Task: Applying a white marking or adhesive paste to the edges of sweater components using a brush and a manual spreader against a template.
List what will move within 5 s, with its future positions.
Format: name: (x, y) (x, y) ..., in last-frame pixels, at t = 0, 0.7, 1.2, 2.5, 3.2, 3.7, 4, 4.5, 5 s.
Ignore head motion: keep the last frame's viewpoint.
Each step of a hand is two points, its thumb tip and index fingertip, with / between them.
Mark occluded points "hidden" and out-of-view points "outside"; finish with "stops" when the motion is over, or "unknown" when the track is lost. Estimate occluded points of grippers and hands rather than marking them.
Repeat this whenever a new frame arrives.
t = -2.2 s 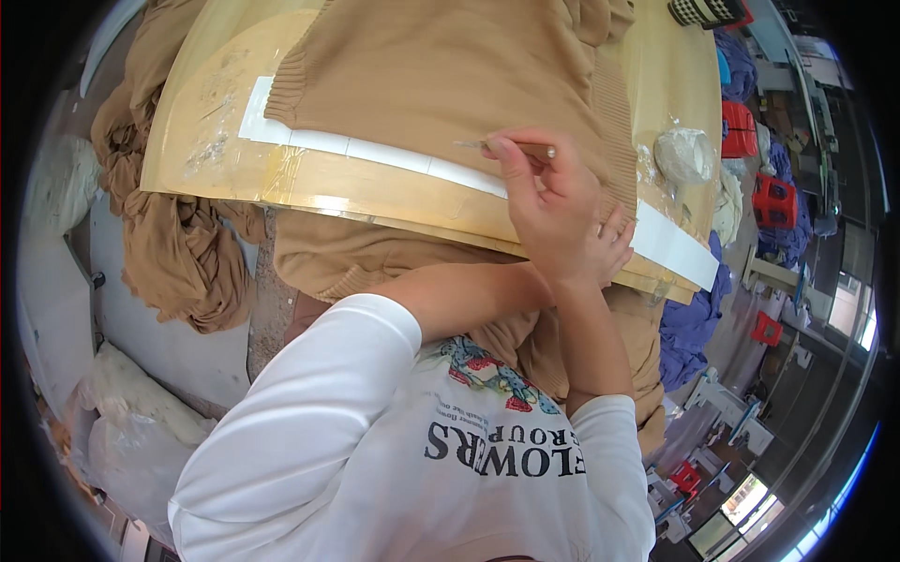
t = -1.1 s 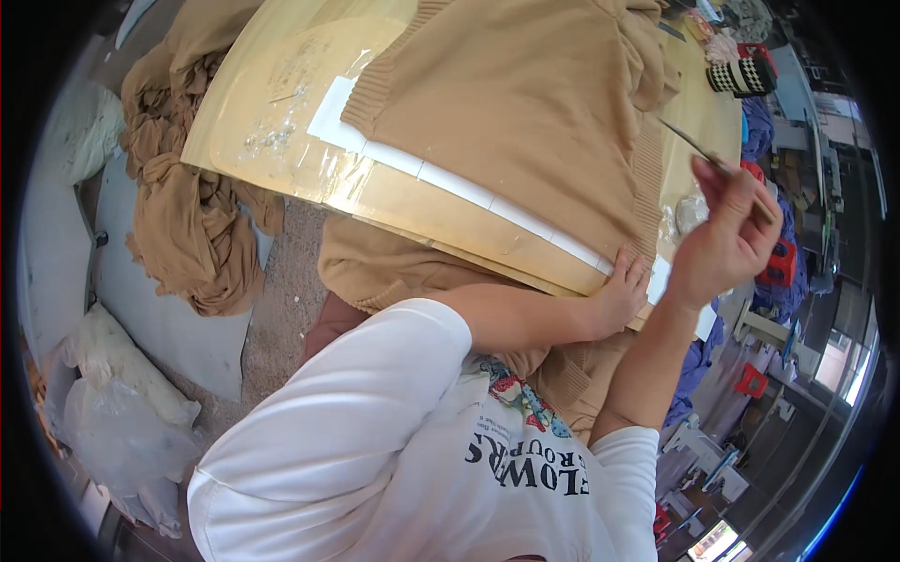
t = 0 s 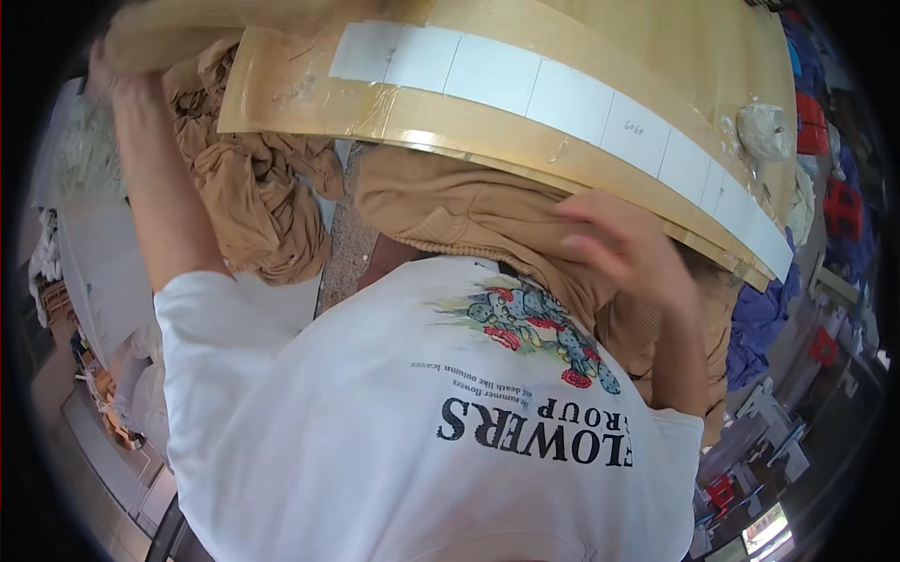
tan knit sweater: (211, 25) (252, 177) stops
tan knit sweater: (471, 214) (494, 203) (491, 218) (515, 278) (518, 188) (519, 176) (524, 173) (522, 174) (516, 178)
left hand: (146, 34)/(166, 5) (400, 187)/(418, 198) (391, 197)/(413, 196) (468, 308)/(490, 233) (377, 60)/(381, 60) (390, 47)/(390, 48) (392, 44)/(392, 45) (391, 46)/(385, 43) (686, 225)/(710, 204)
right hand: (587, 242)/(583, 212) (469, 258)/(464, 244) (408, 332)/(400, 312) (525, 260)/(528, 240) (743, 252)/(742, 244) (724, 192)/(722, 198) (724, 192)/(724, 201) (721, 201)/(722, 202) (710, 206)/(723, 203)

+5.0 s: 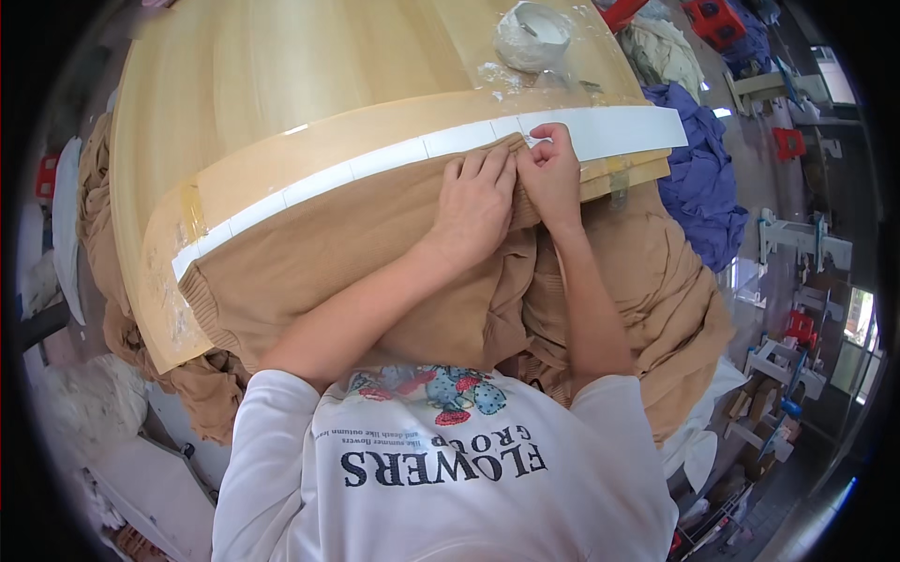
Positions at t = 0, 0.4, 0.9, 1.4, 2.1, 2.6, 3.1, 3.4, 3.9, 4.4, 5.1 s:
thin marking brush: (529, 30) (529, 30) (529, 30) (553, 19) (598, 101) (538, 141) (459, 148) (381, 171) (289, 208) (235, 242) (290, 232)
tan knit sweater: (380, 260) (365, 260) (377, 251) (367, 255) (367, 255) (367, 255) (367, 255) (367, 255) (367, 255) (367, 255) (372, 244)
left hand: (504, 198)/(508, 159) (512, 196)/(518, 157) (519, 196)/(517, 162) (530, 208)/(520, 163) (531, 208)/(520, 159) (533, 209)/(523, 160) (543, 202)/(551, 169) (553, 200)/(556, 162) (551, 197)/(535, 150) (559, 188)/(545, 143) (261, 336)/(268, 327)
right hand: (522, 153)/(532, 138) (522, 148)/(532, 138) (528, 148)/(539, 140) (542, 23)/(544, 17) (604, 88)/(599, 89) (535, 137)/(539, 136) (452, 151)/(458, 143) (376, 177)/(382, 169) (289, 212)/(293, 200) (236, 239)/(232, 233) (325, 283)/(304, 286)

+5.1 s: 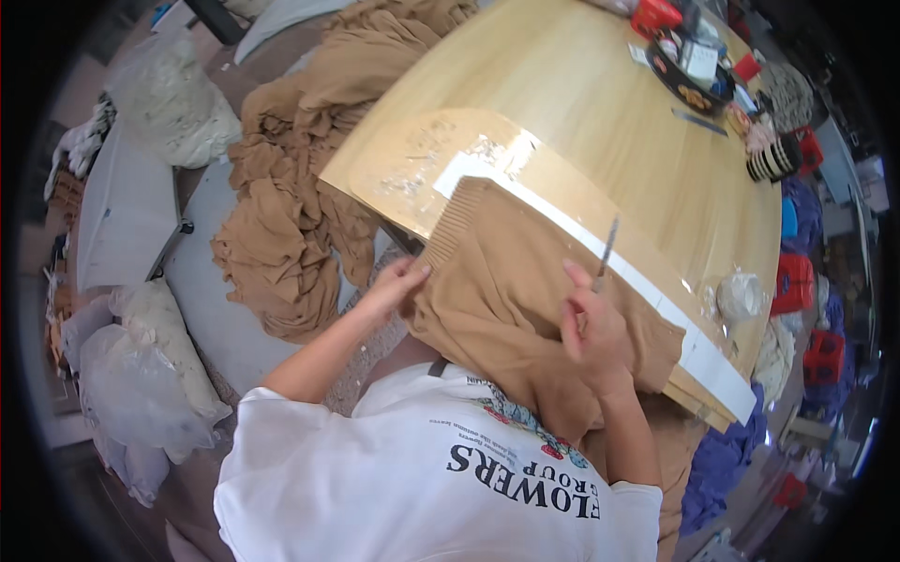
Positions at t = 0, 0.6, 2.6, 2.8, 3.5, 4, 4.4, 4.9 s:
thin marking brush: (602, 267) hidden (696, 329) (693, 330) (694, 326) (700, 334) (711, 326) (755, 299)
tan knit sweater: (520, 302) (684, 279) (584, 190) (580, 194) (584, 209) (582, 220) (591, 216) (588, 211)
left hand: (425, 268)/(429, 268) (604, 343)/(588, 338) (480, 166)/(478, 170) (468, 176)/(466, 180) (649, 340)/(659, 338) (658, 352)/(675, 354) (655, 370)/(670, 360) (647, 392)/(675, 367)
right hand: (570, 309)/(571, 298) (802, 91)/(811, 89) (677, 346)/(681, 320) (673, 349)/(677, 319) (687, 342)/(681, 325) (698, 345)/(692, 330) (701, 340)/(699, 321) (759, 293)/(754, 293)

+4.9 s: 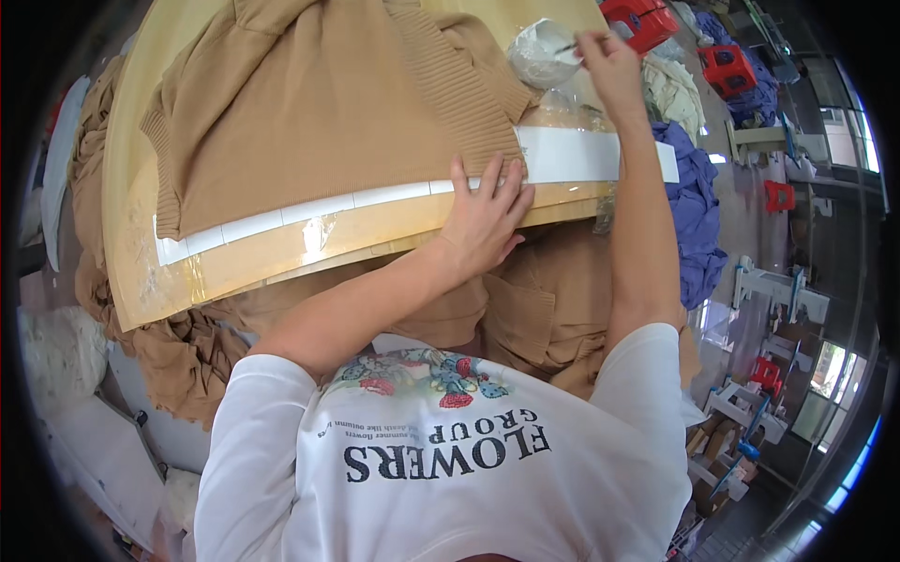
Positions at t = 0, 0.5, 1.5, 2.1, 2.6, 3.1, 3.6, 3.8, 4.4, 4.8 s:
thin marking brush: (579, 45) (610, 110) (464, 156) (298, 177) (221, 200) (298, 46) (539, 44) hidden hidden hidden
tan knit sweater: (330, 112) (330, 112) (330, 112) (330, 112) (330, 112) (330, 112) (332, 88) (296, 88) (181, 375) (174, 382)
tan knit sweater: (415, 309) (415, 309) (415, 309) (415, 309) (415, 309) (415, 309) (415, 309) (415, 309) (362, 266) (375, 268)
left hand: (517, 235)/(528, 186) (514, 233)/(532, 188) (511, 214)/(526, 180) (538, 202)/(539, 179) (549, 213)/(548, 186) (527, 189)/(533, 159) (250, 65)/(231, 25) (178, 71)/(186, 68) (191, 368)/(196, 369) (246, 288)/(257, 267)
right hand: (579, 35)/(575, 39) (621, 101)/(614, 100) (458, 155)/(461, 148) (288, 183)/(298, 175) (215, 206)/(221, 195) (301, 31)/(306, 15) (481, 127)/(499, 50) (397, 316)/(379, 270) (356, 342)/(350, 333) (346, 374)/(341, 362)

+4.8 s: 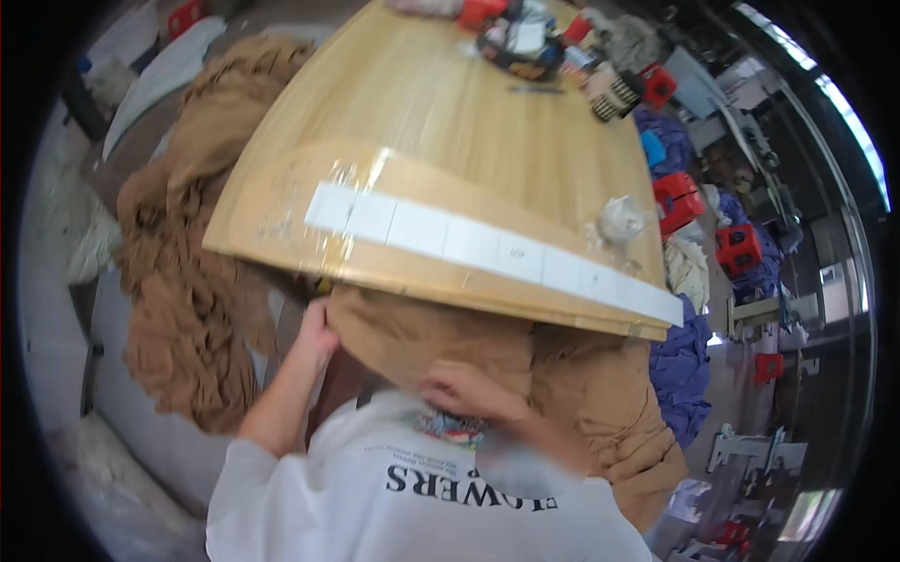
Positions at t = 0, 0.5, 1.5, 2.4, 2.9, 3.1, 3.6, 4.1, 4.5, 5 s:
tan knit sweater: (429, 344) (444, 379) (418, 364) (471, 347) (439, 293) (436, 295) (438, 294) (446, 299) (466, 313) (463, 294)
left hand: (337, 297)/(354, 287) (405, 411)/(416, 405) (332, 319)/(350, 310) (306, 287)/(309, 275) (333, 203)/(332, 203) (337, 205)/(336, 206) (337, 199)/(339, 203) (339, 203)/(335, 206) (487, 244)/(489, 224) (573, 308)/(585, 285)
right hand: (428, 395)/(424, 385) (481, 381)/(466, 380) (454, 386)/(446, 371) (619, 309)/(617, 300) (599, 269)/(596, 269) (592, 270)/(590, 272) (593, 272)/(589, 273) (593, 269)/(594, 278) (583, 287)/(595, 281) (587, 279)/(597, 278)

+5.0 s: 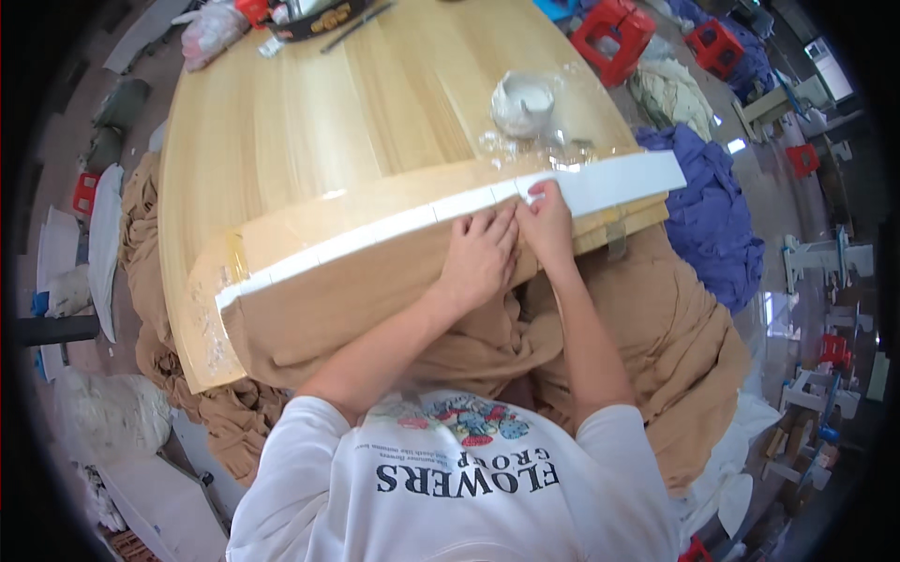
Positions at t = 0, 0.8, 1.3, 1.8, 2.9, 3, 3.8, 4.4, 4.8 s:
thin marking brush: (527, 107) (544, 94) (547, 102) (556, 88) (565, 105) (571, 138) (478, 222) (385, 247) (322, 282)
tan knit sweater: (394, 302) (371, 303) stops
left hand: (513, 254)/(514, 219) (535, 267)/(520, 222) (543, 271)/(524, 224) (547, 266)/(526, 218) (540, 277)/(524, 226) (535, 279)/(520, 229) (535, 276)/(523, 231) (543, 268)/(532, 219) (553, 276)/(535, 225)
right hand: (521, 204)/(533, 196) (542, 92)/(545, 91) (540, 93)/(547, 100) (555, 77)/(556, 87) (592, 85)/(573, 92) (594, 128)/(587, 127) (487, 221)/(490, 212) (393, 252)/(398, 243) (333, 279)/(335, 270)

